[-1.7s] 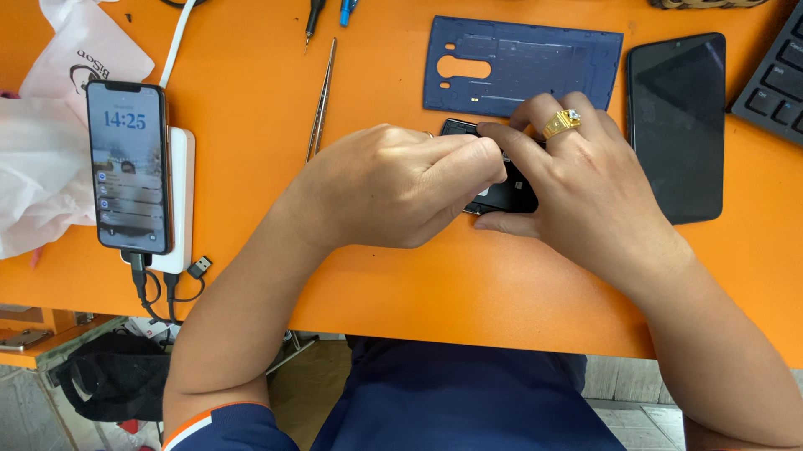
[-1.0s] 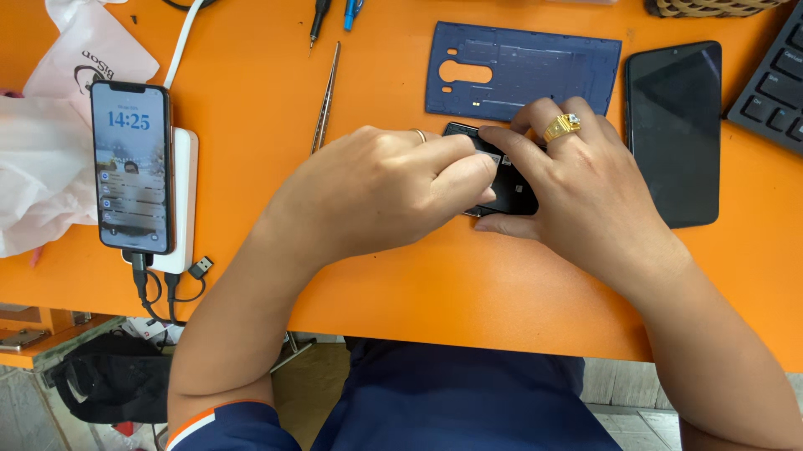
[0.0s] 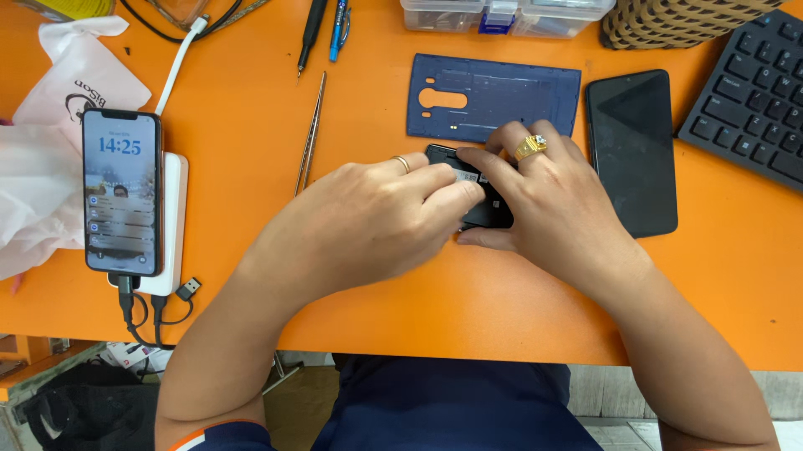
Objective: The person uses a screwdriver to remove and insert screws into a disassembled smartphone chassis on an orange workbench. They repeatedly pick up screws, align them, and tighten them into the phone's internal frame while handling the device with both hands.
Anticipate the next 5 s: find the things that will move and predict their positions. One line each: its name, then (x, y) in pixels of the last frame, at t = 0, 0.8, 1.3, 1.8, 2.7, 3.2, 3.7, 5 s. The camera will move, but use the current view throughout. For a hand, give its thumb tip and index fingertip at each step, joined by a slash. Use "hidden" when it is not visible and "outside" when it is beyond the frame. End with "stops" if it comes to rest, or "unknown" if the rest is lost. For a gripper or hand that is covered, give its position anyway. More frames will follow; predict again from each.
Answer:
black smartphone chassis with open back: (493, 193) (488, 202) (483, 194) (508, 203) (508, 203) (508, 203) (508, 203) (494, 197)
left hand: (429, 197)/(432, 210) (413, 202)/(438, 208) (418, 214)/(461, 202) (462, 130)/(493, 117) (477, 145)/(512, 119) (463, 120)/(482, 94) (464, 124)/(483, 97) (463, 192)/(464, 192)
right hand: (457, 232)/(465, 150) (466, 230)/(494, 166) (457, 235)/(461, 150) (579, 115)/(568, 93) (573, 114)/(552, 95) (515, 137)/(533, 119) (528, 125)/(539, 124) (467, 238)/(472, 161)

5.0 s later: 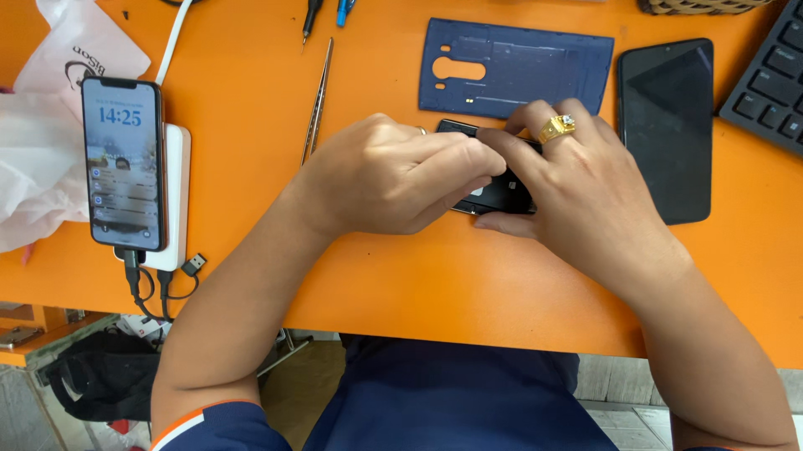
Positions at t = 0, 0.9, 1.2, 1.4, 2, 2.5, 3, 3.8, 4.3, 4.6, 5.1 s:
black smartphone chassis with open back: (512, 174) (509, 174) (508, 172) (507, 171) (512, 171) (513, 172) (513, 173) (509, 185) (510, 190) (528, 198) (574, 119)
left hand: (479, 167)/(479, 168) (487, 172)/(452, 187) (459, 182)/(435, 191) (410, 175)/(465, 171) (401, 188)/(437, 191) (406, 192)/(465, 191) (423, 177)/(507, 144) (430, 70)/(446, 38) (412, 52)/(451, 45) (446, 71)/(445, 77) (489, 131)/(493, 117)
right hand: (480, 218)/(489, 135) (475, 213)/(485, 133) (475, 217)/(486, 131) (476, 218)/(485, 131) (477, 218)/(490, 131) (480, 216)/(487, 131) (472, 221)/(501, 146) (484, 220)/(487, 125) (484, 230)/(480, 125) (489, 197)/(517, 102) (582, 83)/(617, 56)

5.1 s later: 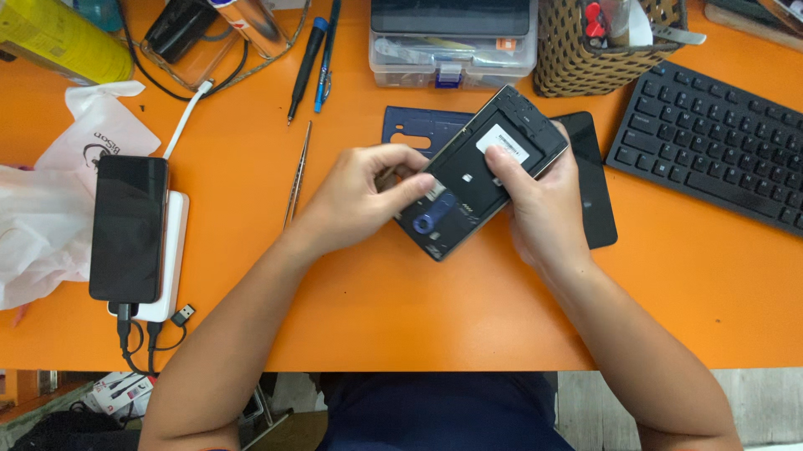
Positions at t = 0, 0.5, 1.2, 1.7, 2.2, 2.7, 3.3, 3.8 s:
black smartphone chassis with open back: (481, 173) (437, 222) (437, 229) (436, 222) stops
bronze precision screwdriver: hidden hidden (382, 135) hidden hidden hidden (380, 155) hidden
left hand: (431, 186)/(434, 176) (408, 204)/(404, 211) (384, 161)/(416, 154) (400, 167)/(385, 147) (402, 165)/(391, 145) (398, 163)/(391, 148) (388, 159)/(393, 142) (396, 162)/(402, 143)
right hand: (495, 149)/(518, 130) (476, 252)/(478, 192) (478, 275)/(499, 203) (430, 266)/(432, 186) stops

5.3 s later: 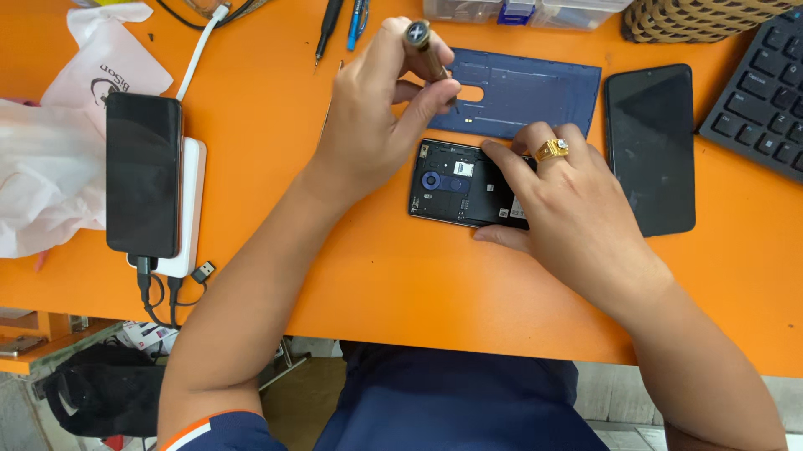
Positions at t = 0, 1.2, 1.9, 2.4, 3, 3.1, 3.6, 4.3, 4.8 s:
bronze precision screwdriver: (433, 65) (443, 97) (441, 98) hidden hidden hidden hidden (417, 135) (423, 124)
left hand: (455, 78)/(439, 62) (459, 117)/(478, 53) (448, 114)/(476, 53) (454, 129)/(496, 115) (454, 145)/(487, 105) (445, 148)/(478, 105) (446, 139)/(476, 85) (441, 142)/(466, 92) (428, 138)/(470, 96)
right hand: (477, 236)/(491, 144) (478, 235)/(490, 143) (478, 237)/(491, 145) (478, 236)/(492, 143) (487, 230)/(493, 163) (492, 229)/(492, 165) (504, 232)/(496, 179) (498, 234)/(496, 181) (497, 235)/(497, 182)

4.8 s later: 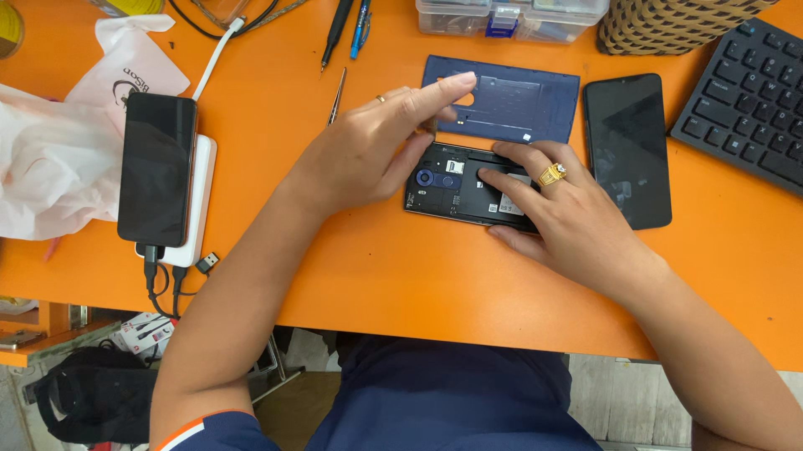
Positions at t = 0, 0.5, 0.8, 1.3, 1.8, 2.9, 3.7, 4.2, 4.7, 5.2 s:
bronze precision screwdriver: (419, 115) (424, 104) (438, 106) (428, 98) (401, 86) (437, 108) (456, 131) (461, 136) (465, 140) (467, 140)
left hand: (423, 131)/(461, 89) (439, 119)/(421, 38) (461, 109)/(449, 106) (451, 103)/(439, 94) (422, 92)/(413, 83) (452, 129)/(445, 61) (468, 146)/(478, 100) (480, 149)/(503, 126) (460, 137)/(499, 111) (455, 137)/(497, 113)
right hand: (488, 226)/(488, 175) (483, 226)/(482, 170) (464, 233)/(459, 179) (467, 221)/(455, 181) (467, 217)/(462, 184) (476, 218)/(475, 174) (478, 221)/(486, 175) (475, 221)/(472, 163) (483, 233)/(461, 203) (470, 240)/(460, 202)

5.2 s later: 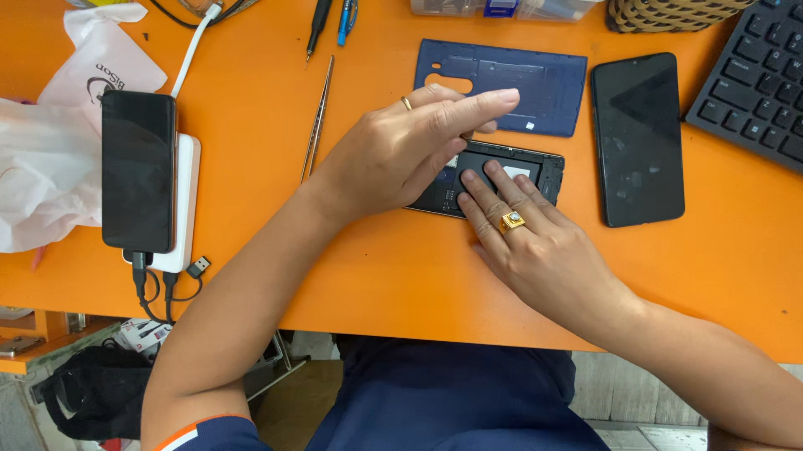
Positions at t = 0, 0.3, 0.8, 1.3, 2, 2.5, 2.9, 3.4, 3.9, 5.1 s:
bronze precision screwdriver: (467, 133) (464, 130) hidden hidden (462, 135) (466, 136) (430, 95) (428, 100) (398, 70) hidden
left hand: (454, 129)/(499, 102) (455, 130)/(497, 99) (460, 135)/(497, 106) (471, 136)/(505, 110) (465, 137)/(496, 105) (467, 141)/(498, 105) (455, 110)/(451, 75) (450, 101)/(443, 97) (419, 95)/(394, 7) (432, 144)/(457, 110)

